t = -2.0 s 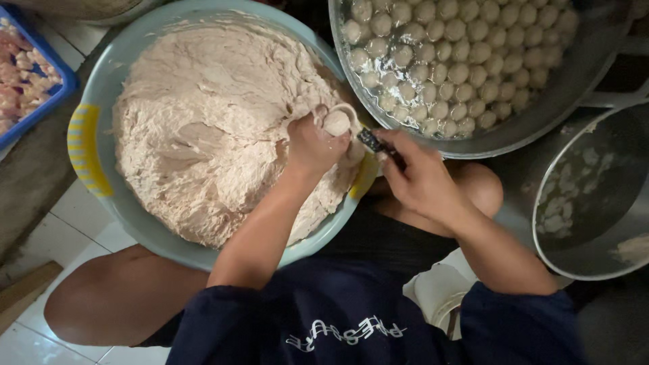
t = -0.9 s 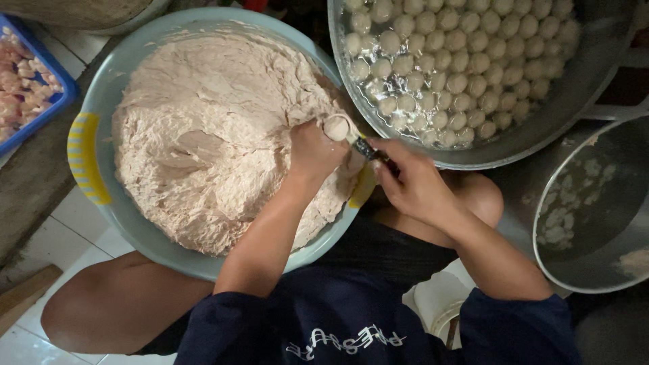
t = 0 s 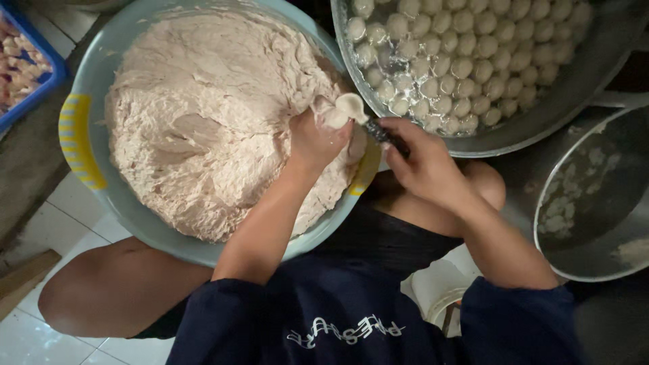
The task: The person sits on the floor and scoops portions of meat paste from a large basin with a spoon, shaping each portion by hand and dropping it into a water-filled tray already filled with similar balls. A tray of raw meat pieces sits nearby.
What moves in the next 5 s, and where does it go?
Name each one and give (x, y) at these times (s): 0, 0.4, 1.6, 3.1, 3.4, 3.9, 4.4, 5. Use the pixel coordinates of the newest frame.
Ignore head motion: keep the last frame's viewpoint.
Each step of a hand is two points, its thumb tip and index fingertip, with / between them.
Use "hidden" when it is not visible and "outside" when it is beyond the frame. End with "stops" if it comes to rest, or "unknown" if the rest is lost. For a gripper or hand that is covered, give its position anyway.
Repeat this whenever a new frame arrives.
small white scoop spoon with black handle: (371, 126) (381, 109) (399, 100) (404, 105) (397, 114) (401, 100) (409, 91) (346, 141)
left hand: (350, 116)/(335, 109) (356, 130)/(335, 113) (350, 125)/(324, 121) (344, 183)/(299, 146) (342, 127)/(301, 92) (329, 116)/(326, 118) (324, 121)/(315, 133) (332, 129)/(322, 112)
right hand: (389, 146)/(385, 121) (400, 135)/(396, 111) (407, 127)/(404, 94) (411, 123)/(420, 105) (412, 132)/(411, 113) (411, 124)/(413, 102) (416, 107)/(421, 92) (360, 162)/(350, 130)

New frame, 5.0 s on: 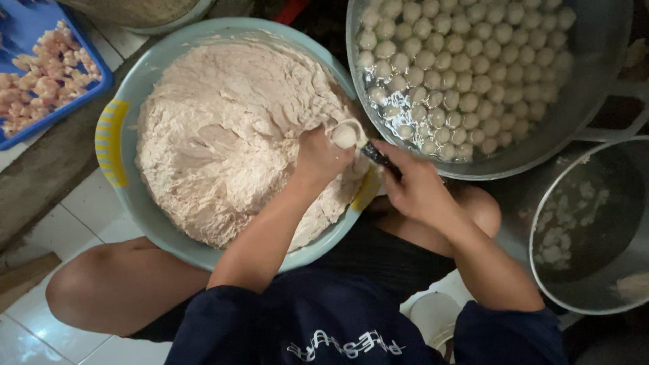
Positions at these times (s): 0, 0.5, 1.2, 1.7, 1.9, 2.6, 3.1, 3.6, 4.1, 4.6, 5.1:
small white scoop spoon with black handle: (369, 150) (404, 115) (373, 145) (409, 113) (418, 103) (387, 135) (391, 130) (345, 167) (407, 112) (417, 104) (379, 133)
left hand: (354, 141)/(345, 126) (345, 154)/(337, 128) (354, 138)/(348, 125) (359, 140)/(328, 130) (355, 129)/(342, 134) (356, 143)/(346, 137) (352, 130)/(342, 126) (296, 148)/(271, 139) (348, 207)/(305, 192) (353, 129)/(329, 102) (357, 130)/(342, 117)
right hand: (381, 170)/(374, 140) (416, 136)/(413, 111) (388, 168)/(380, 136) (417, 135)/(416, 106) (420, 128)/(421, 101) (402, 161)/(396, 134) (408, 155)/(404, 125) (367, 185)/(353, 157) (415, 127)/(418, 106) (428, 125)/(431, 108) (393, 158)/(390, 131)

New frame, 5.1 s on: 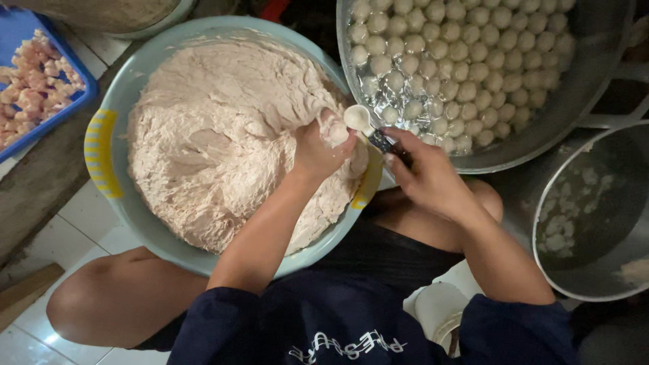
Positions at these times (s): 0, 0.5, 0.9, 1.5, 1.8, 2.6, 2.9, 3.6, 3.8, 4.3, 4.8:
small white scoop spoon with black handle: (375, 136) (372, 146) (412, 110) (371, 152) (407, 107) (383, 151) (411, 106) (377, 147) (370, 157) (421, 104) (372, 159)
left hand: (353, 133)/(338, 120) (350, 152)/(334, 140) (353, 128)/(341, 131) (351, 139)/(344, 125) (362, 144)/(340, 129) (326, 125)/(316, 117) (353, 157)/(337, 133) (358, 142)/(352, 127) (357, 142)/(348, 132) (357, 135)/(348, 128) (356, 145)/(350, 134)
right hand: (390, 161)/(386, 133) (389, 166)/(377, 141) (421, 131)/(419, 103) (391, 172)/(378, 143) (420, 128)/(417, 100) (398, 170)/(391, 145) (421, 125)/(423, 103) (390, 165)/(384, 138) (389, 176)/(376, 152) (430, 123)/(429, 97) (386, 180)/(375, 151)

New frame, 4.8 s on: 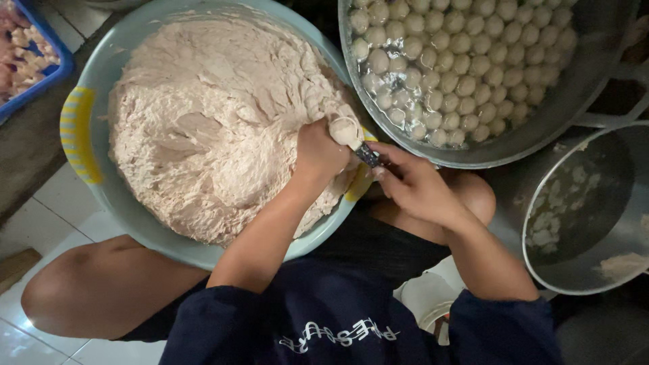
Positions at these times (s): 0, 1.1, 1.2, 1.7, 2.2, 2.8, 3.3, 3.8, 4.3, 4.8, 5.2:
small white scoop spoon with black handle: (363, 151) (362, 153) (360, 156) (397, 113) (405, 109) (399, 105) (408, 105) (409, 105) (411, 101) (402, 101) (408, 99)
left hand: (348, 136)/(342, 124) (351, 144)/(341, 129) (342, 153)/(328, 129) (205, 100)/(176, 78) (300, 39)/(270, 15) (341, 154)/(315, 131) (343, 126)/(334, 122) (340, 148)/(330, 120) (337, 152)/(323, 124) (341, 172)/(307, 162) (343, 119)/(317, 87)
right hand: (376, 173)/(366, 143) (374, 172)/(361, 149) (374, 173)/(360, 149) (405, 134)/(405, 106) (416, 129)/(415, 103) (412, 123)/(413, 103) (418, 129)/(420, 103) (416, 126)/(419, 101) (419, 124)/(422, 101) (415, 115)/(420, 96) (420, 122)/(422, 100)

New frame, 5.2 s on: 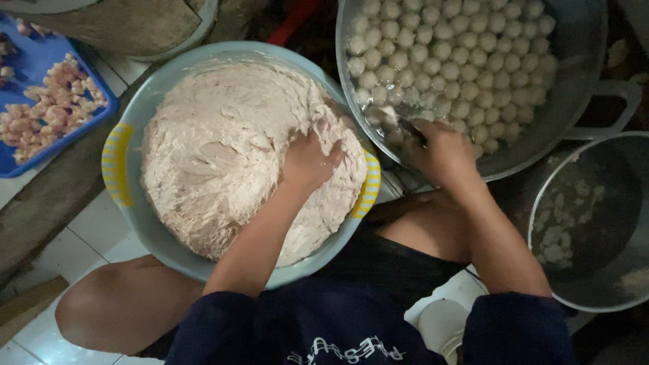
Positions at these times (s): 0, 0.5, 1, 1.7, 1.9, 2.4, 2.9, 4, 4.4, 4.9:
small white scoop spoon with black handle: (404, 124) (410, 121) (427, 118) (367, 159) (365, 159) (411, 115) (366, 165) (404, 111) (430, 117) (374, 150)
left hand: (344, 144)/(320, 117) (347, 151)/(321, 115) (346, 151)/(338, 139) (352, 151)/(345, 141) (349, 151)/(338, 141) (353, 147)/(341, 145) (352, 156)/(339, 147) (348, 208)/(318, 198) (346, 141)/(323, 113) (354, 147)/(338, 138)
right hand: (417, 144)/(417, 125) (421, 143)/(420, 122) (438, 138)/(437, 121) (379, 176)/(372, 151) (385, 179)/(372, 156) (418, 144)/(417, 117) (384, 185)/(368, 160) (411, 132)/(414, 103) (438, 140)/(443, 119) (387, 170)/(382, 145)

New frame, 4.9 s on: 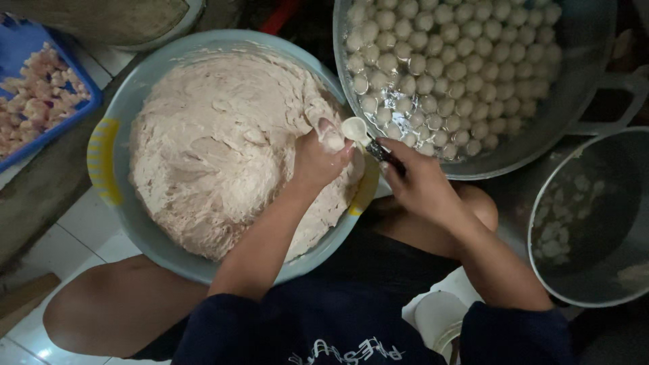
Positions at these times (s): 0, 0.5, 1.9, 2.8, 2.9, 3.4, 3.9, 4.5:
small white scoop spoon with black handle: (372, 147) (370, 142) (417, 105) (388, 123) (396, 117) (409, 114) (374, 150) (403, 119)
left hand: (351, 143)/(335, 134) (345, 143)/(331, 132) (355, 149)/(343, 133) (272, 115)/(239, 119) (284, 123)/(253, 128) (355, 170)/(322, 150) (354, 146)/(337, 137) (355, 149)/(341, 134)
right hand: (385, 167)/(381, 142) (385, 163)/(381, 138) (423, 130)/(424, 100) (397, 148)/(390, 115) (403, 140)/(402, 108) (419, 134)/(421, 117) (388, 172)/(381, 145) (409, 142)/(410, 109)

